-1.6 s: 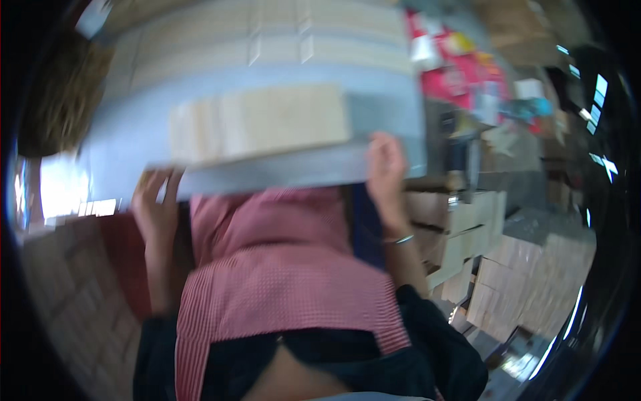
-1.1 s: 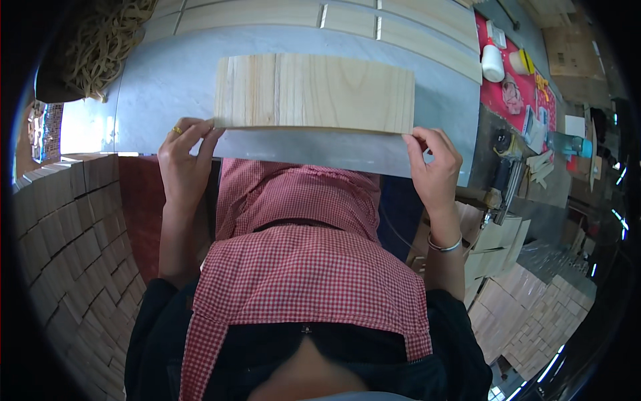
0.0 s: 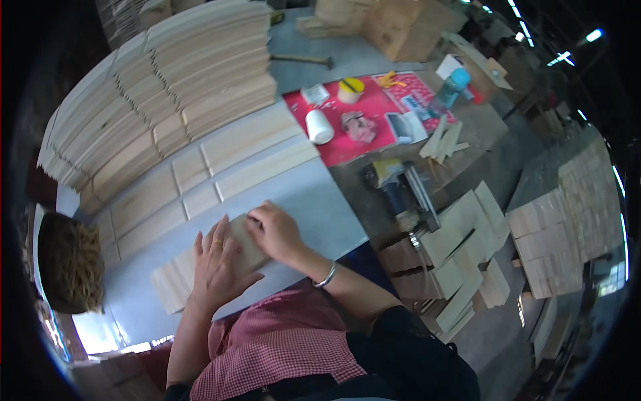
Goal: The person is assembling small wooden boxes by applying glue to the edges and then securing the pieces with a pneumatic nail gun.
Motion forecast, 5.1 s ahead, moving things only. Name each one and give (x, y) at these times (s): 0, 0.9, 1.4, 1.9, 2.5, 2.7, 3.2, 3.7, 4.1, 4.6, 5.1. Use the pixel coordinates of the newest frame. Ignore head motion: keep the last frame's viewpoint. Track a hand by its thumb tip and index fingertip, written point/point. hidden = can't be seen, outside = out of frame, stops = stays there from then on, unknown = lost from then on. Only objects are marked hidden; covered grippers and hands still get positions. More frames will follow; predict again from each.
wooden box with bottom panel: (208, 265) (214, 259) (215, 259) (214, 258) (212, 258) (213, 259) (216, 260) (224, 257) stops
yellow pneumatic nail gun: (401, 190) (401, 190) (401, 190) (401, 190) (401, 190) (401, 190) (400, 175) (394, 186) (334, 250) (321, 251) (309, 235)
left hand: (259, 274)/(238, 250) (260, 264)/(245, 244) (269, 254)/(255, 223) (264, 256)/(245, 245) (264, 260)/(243, 249) (264, 261)/(244, 249) (265, 254)/(244, 245) (271, 248)/(252, 227) stops
right hand: (251, 222)/(255, 219) (254, 219)/(257, 221) (258, 212)/(260, 211) (289, 246)/(284, 240) (282, 253)/(286, 256) (285, 253)/(285, 254) (394, 193)/(409, 175) (386, 198)/(397, 191) (327, 266)/(338, 254) (313, 265)/(324, 262) unknown

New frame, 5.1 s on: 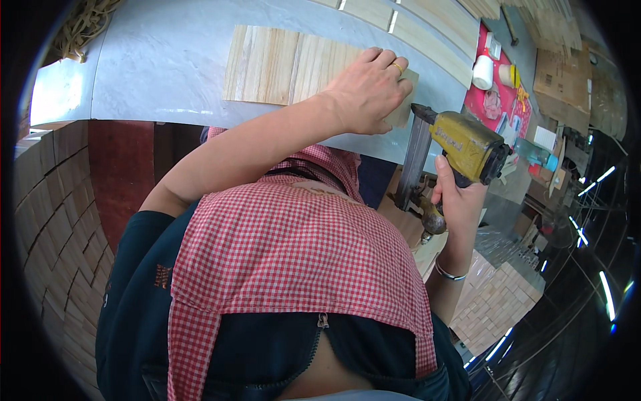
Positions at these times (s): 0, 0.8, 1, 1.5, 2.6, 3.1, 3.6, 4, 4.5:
wooden box with bottom panel: (320, 74) (321, 77) (320, 76) (320, 79) (358, 78) stops
yellow pneumatic nail gun: (458, 157) (470, 130) (471, 114) (468, 119) (454, 162) (447, 159) (445, 162) (415, 157) (396, 149)
left hand: (385, 115)/(394, 84) (386, 115)/(395, 81) (385, 118)/(395, 83) (385, 119)/(395, 84) (314, 90)/(326, 56) (318, 89)/(328, 58) (319, 90)/(329, 58) (297, 100)/(308, 60) (301, 100)/(309, 58)

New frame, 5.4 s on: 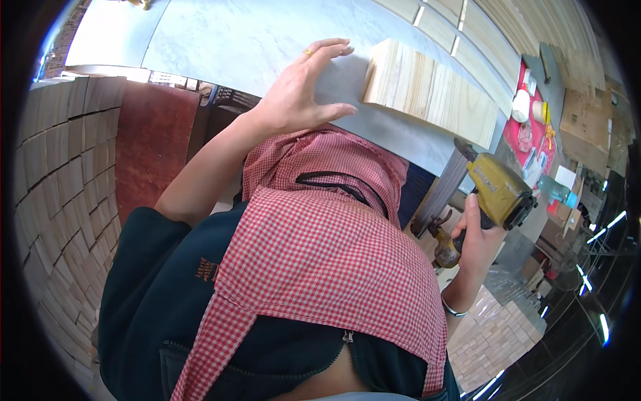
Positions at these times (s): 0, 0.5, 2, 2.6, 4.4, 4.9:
wooden box with bottom panel: (433, 93) (427, 76) (411, 88) (421, 97) (285, 33) (311, 12)
yellow pneumatic nail gun: (488, 194) (467, 128) (482, 91) (519, 130) (494, 151) (515, 183)
left hand: (347, 102)/(347, 58) (384, 101)/(366, 73) (385, 112)/(363, 89) (436, 119)/(447, 90) (231, 31)/(236, 32) (318, 70)/(281, 24)
right hand: (473, 197)/(478, 195) (448, 146)/(460, 140) (459, 107)/(473, 107) (509, 133)/(513, 140) (491, 140)/(500, 136) (319, 72)/(313, 76)

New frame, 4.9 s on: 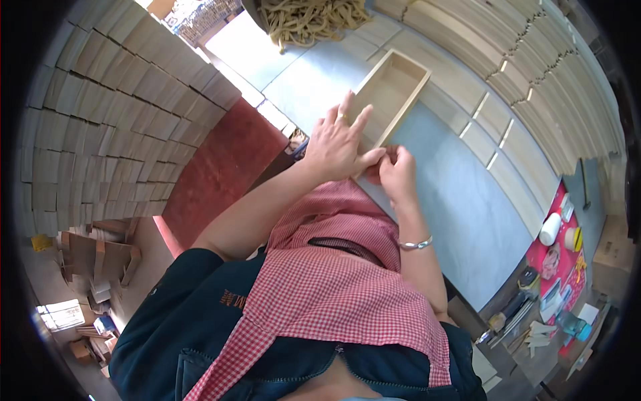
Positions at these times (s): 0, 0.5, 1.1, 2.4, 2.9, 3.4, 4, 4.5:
wooden box with bottom panel: (385, 103) (379, 98) (347, 102) hidden hidden hidden hidden hidden
grooved wooden strip (folding box frame): (466, 128) (466, 128) (466, 128) (466, 128) (466, 128) (450, 133) (464, 131) (443, 150)
left hand: (380, 150)/(366, 108) (371, 142)/(359, 101) (319, 159)/(322, 150) unknown
right hand: (382, 155)/(377, 157) (371, 158)/(372, 154) (394, 157)/(390, 149) (408, 149)/(406, 148) (418, 155)/(419, 142) (508, 221)/(514, 203) (526, 226)/(534, 220) (458, 202)/(460, 193)

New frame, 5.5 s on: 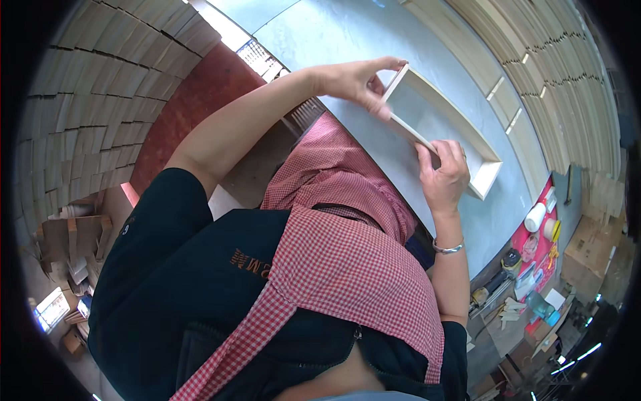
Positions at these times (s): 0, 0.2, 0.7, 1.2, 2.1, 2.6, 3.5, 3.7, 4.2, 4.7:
left hand: (393, 99)/(404, 65) (378, 123)/(402, 70) (380, 123)/(407, 72) (388, 134)/(415, 84) (391, 118)/(413, 65) (376, 119)/(401, 70) (365, 116)/(391, 64) (369, 115)/(387, 67) (372, 95)/(380, 73) (369, 97)/(379, 85)
right hand: (424, 147)/(432, 145) (418, 148)/(425, 138) (390, 131)/(382, 110) outside (438, 76)/(440, 85) (406, 124)/(409, 125) (480, 184)/(491, 165) (481, 191)/(493, 175) (489, 188)/(484, 179) (493, 205)/(488, 198)

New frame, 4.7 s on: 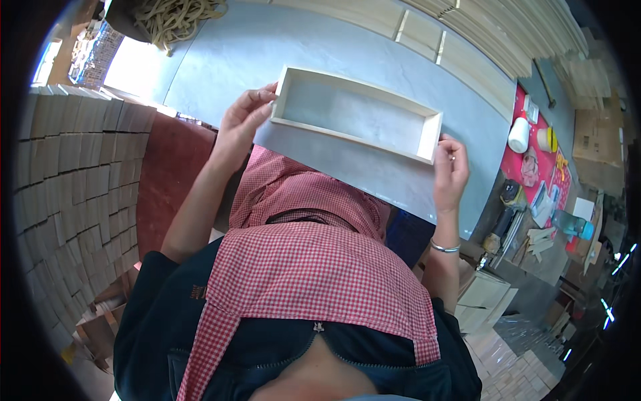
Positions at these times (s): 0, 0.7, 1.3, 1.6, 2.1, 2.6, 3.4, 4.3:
white glue bottle with red nozzle: (519, 134) (520, 131) (471, 131) (359, 127) (348, 124) (346, 114) (354, 79) (470, 141)
left hand: (266, 109)/(270, 94) (270, 118)/(271, 94) (299, 129)/(284, 89) (301, 127)/(290, 90) (303, 129)/(291, 90) (303, 131)/(291, 91) (302, 131)/(291, 94) (296, 130)/(284, 93)
right hand: (451, 148)/(444, 143) (516, 129)/(523, 140) (474, 146)/(491, 134) (378, 135)/(394, 112) (352, 128)/(379, 103) (342, 128)/(377, 91) (348, 83)/(384, 64) (468, 139)/(491, 138)

